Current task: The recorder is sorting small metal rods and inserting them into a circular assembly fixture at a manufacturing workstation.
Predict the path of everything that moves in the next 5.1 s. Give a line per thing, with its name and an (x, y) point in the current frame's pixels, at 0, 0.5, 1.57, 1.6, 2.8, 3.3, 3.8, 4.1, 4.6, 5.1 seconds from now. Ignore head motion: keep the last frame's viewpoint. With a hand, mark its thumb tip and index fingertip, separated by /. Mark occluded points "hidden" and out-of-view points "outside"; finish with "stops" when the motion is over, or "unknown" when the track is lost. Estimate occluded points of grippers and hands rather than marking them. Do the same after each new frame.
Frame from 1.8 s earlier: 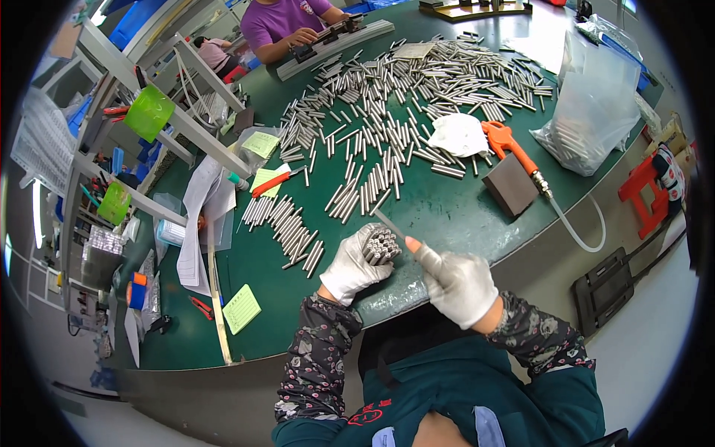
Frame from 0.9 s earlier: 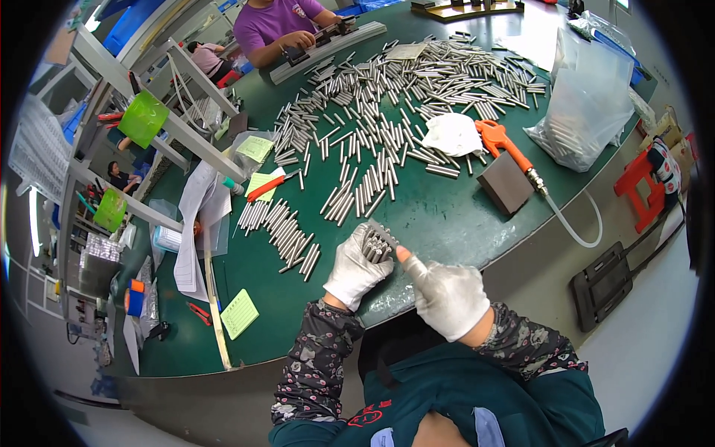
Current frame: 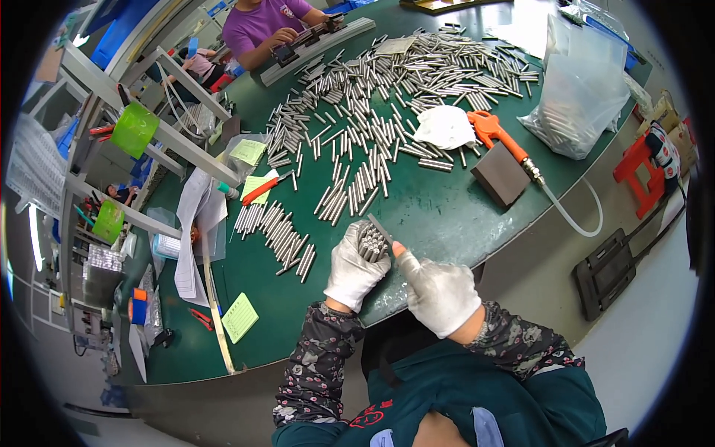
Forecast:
flat metal file with red handle: (383, 231) (382, 215) (376, 222) (376, 229) (357, 235) (360, 222) (376, 246) (371, 223) (402, 204) (423, 221)
right hand: (418, 278)/(399, 241) (415, 262)/(396, 225) (420, 259)/(394, 229) (420, 264)/(393, 236) (408, 273)/(378, 244) (405, 260)/(377, 231) (421, 275)/(395, 250) (409, 257)/(389, 232) (429, 243)/(418, 219) (371, 255)/(371, 238)

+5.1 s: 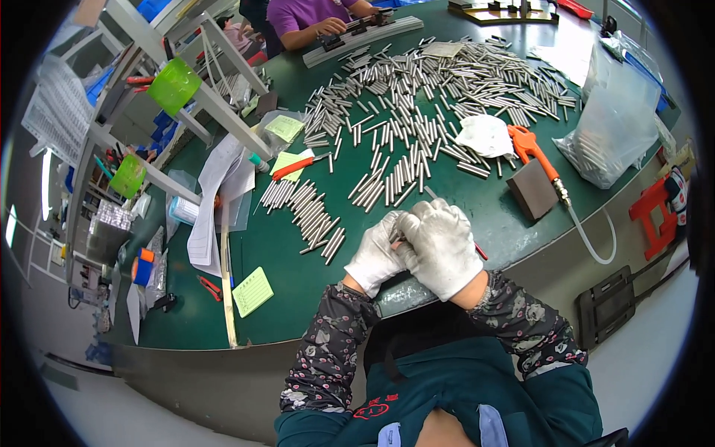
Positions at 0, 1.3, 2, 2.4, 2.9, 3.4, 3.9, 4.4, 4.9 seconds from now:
bundle of small metal rods: (397, 237) hidden (418, 229) (405, 237) (399, 234) (397, 231) (398, 232) (404, 227) (397, 240)
left hand: (425, 251)/(415, 222) (421, 238)/(425, 217) (431, 245)/(428, 221) (417, 257)/(412, 222) (416, 258)/(408, 220) (415, 255)/(407, 220) (415, 255)/(407, 220) (417, 251)/(408, 219) (413, 260)/(402, 222)
right hand: (403, 247)/(405, 230) (338, 234)/(336, 232) (397, 239)/(388, 228) (437, 250)/(434, 229) (415, 255)/(415, 229) (415, 249)/(414, 227) (415, 249)/(416, 228) (389, 230)/(408, 218) (416, 227)/(407, 221)

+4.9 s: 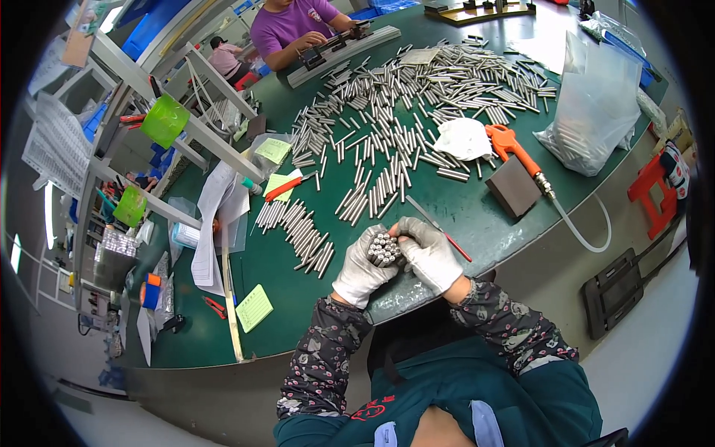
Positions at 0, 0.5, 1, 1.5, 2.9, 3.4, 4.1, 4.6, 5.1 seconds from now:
dark brown sanding block: (514, 188) (514, 188) (514, 188) (514, 188) (391, 253) (392, 238) (420, 185) (438, 186) (442, 194)
right hand: (400, 235)/(392, 230) (398, 243)/(388, 239) (400, 241)/(390, 239) (399, 242)/(390, 238) (402, 276)/(383, 235) (401, 262)/(380, 229) (413, 222)/(404, 191) (425, 222)/(418, 184) (428, 226)/(425, 192)

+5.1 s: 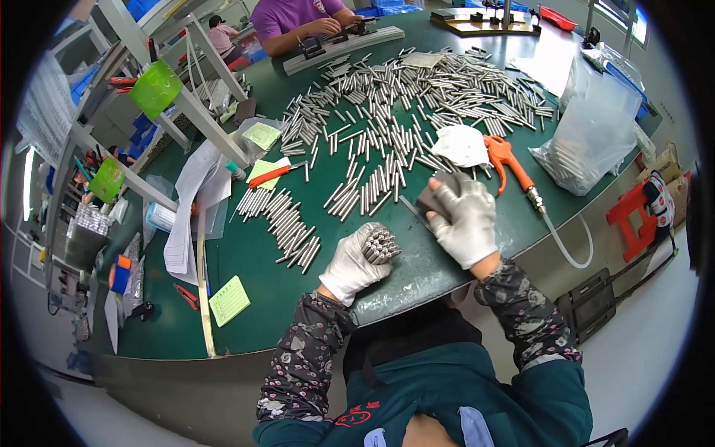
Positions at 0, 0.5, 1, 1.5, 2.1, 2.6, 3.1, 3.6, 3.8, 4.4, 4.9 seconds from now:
bundle of small metal rods: (380, 246) (378, 244) (360, 240) (369, 241) (376, 248) (371, 249) (371, 253) (374, 255) (380, 249) (376, 249) (374, 249)
dark brown sanding block: (439, 198) (438, 202) (425, 208) (422, 210) (409, 226) (403, 230) (392, 236) (388, 229) (403, 201) (387, 248) (398, 233)
left hand: (396, 267)/(388, 230) (392, 263)/(387, 230) (384, 264)/(370, 226) (388, 263)/(379, 227) (392, 261)/(382, 229) stops
right hand: (421, 229)/(421, 194) (422, 234)/(422, 197) (411, 238)/(412, 201) (410, 239)/(411, 202) (404, 247)/(401, 210) (401, 254)/(395, 220) (397, 252)/(386, 218) (397, 246)/(388, 211) (400, 239)/(391, 203) (395, 267)/(380, 229) (402, 263)/(391, 227)

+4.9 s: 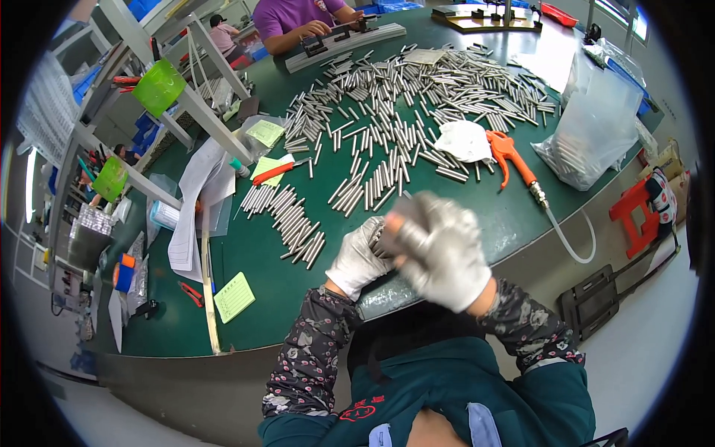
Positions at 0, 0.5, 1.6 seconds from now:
bundle of small metal rods: (379, 244) (381, 238) (395, 250)
dark brown sanding block: (403, 227) (415, 218) (479, 202)
left hand: (397, 259)/(390, 224) (398, 258)/(390, 224) (414, 272)/(401, 233)
right hand: (407, 257)/(396, 221) (416, 247)/(408, 209) (399, 264)/(403, 236)

